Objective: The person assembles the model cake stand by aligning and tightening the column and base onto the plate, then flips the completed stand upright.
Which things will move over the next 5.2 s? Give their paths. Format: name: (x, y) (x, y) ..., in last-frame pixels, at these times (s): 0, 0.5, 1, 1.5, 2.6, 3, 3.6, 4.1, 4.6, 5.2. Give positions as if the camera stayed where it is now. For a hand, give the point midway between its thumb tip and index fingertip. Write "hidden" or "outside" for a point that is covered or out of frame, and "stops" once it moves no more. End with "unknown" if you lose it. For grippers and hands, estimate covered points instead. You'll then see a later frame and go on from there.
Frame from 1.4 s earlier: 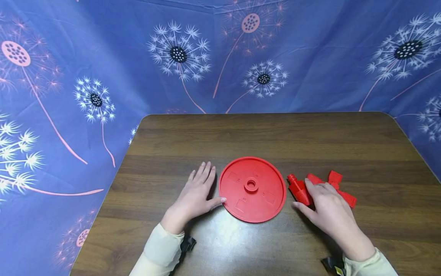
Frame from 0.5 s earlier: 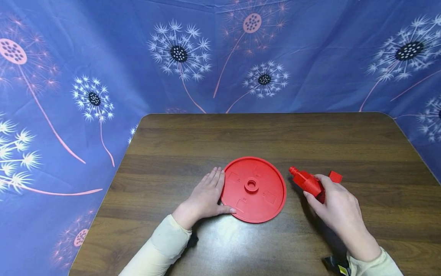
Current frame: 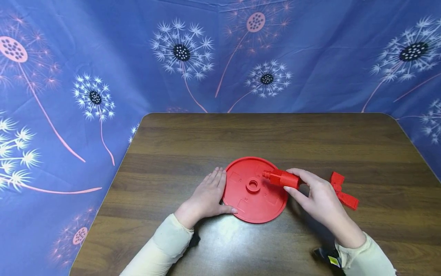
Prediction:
red threaded column: (283, 179) (268, 181) (258, 181) stops
right hand: (292, 183) (275, 181) (262, 178) (254, 179) (259, 177) (259, 180) (260, 175) (260, 179) (260, 180) (261, 174)

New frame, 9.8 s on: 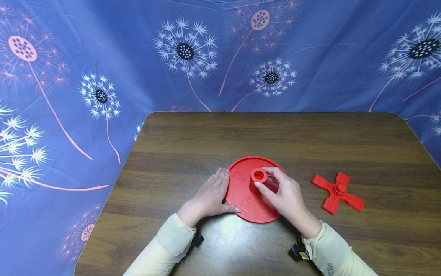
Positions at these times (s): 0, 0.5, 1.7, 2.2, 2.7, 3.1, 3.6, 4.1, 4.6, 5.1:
red cross-shaped base: (339, 192) (339, 192) (339, 192) (339, 192) (339, 192) (339, 192) (339, 192) (338, 188) (337, 186) (320, 181)
right hand: (264, 179) (263, 174) (262, 177) (283, 177) (355, 188) (366, 198) (367, 207) (366, 203) (363, 191) (343, 181)

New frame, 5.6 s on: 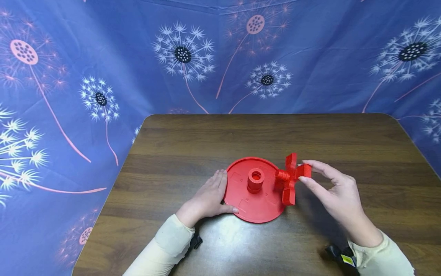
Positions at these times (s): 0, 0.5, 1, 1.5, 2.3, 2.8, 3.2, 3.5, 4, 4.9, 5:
red cross-shaped base: (291, 177) (276, 176) (265, 174) (257, 169) (251, 170) (255, 173) stops
right hand: (309, 173) (286, 165) (264, 165) (249, 170) (243, 178) (281, 162) (283, 181) (276, 190) (264, 194) (285, 166) (284, 166)

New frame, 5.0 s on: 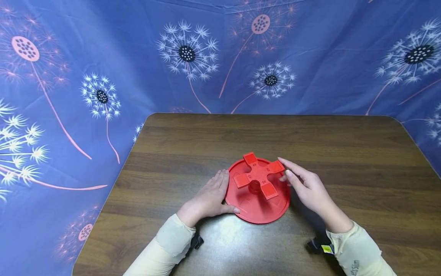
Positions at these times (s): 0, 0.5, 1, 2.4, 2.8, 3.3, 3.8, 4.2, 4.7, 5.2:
right hand: (288, 168) (290, 185) (275, 197) (288, 178) (282, 191) (272, 198) (279, 191) (288, 167) (287, 179) (281, 194)

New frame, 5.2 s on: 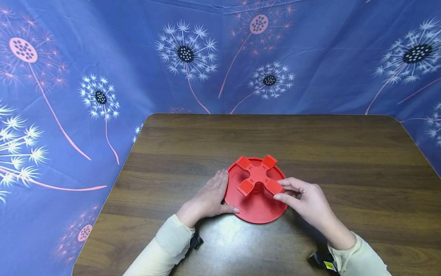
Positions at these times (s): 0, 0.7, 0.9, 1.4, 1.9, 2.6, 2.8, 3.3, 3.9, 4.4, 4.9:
round red plate: (256, 191) (256, 191) (256, 191) (256, 191) (256, 191) (256, 191) (256, 191) (256, 191) (256, 191) (259, 189) (264, 182)
red threaded column: (258, 187) (258, 187) (258, 187) (258, 187) (258, 187) (258, 187) (258, 187) (258, 187) (258, 187) (258, 176) (261, 164)
red cross-shaped base: (258, 174) (258, 173) (258, 173) (259, 174) (258, 174) (260, 175) (260, 175) (260, 175) (260, 175) (260, 159) (261, 142)
right hand: (280, 194) (274, 199) (274, 197) (286, 177) (282, 167) (282, 171) (282, 172) (288, 172) (290, 194) (295, 188) (305, 179)

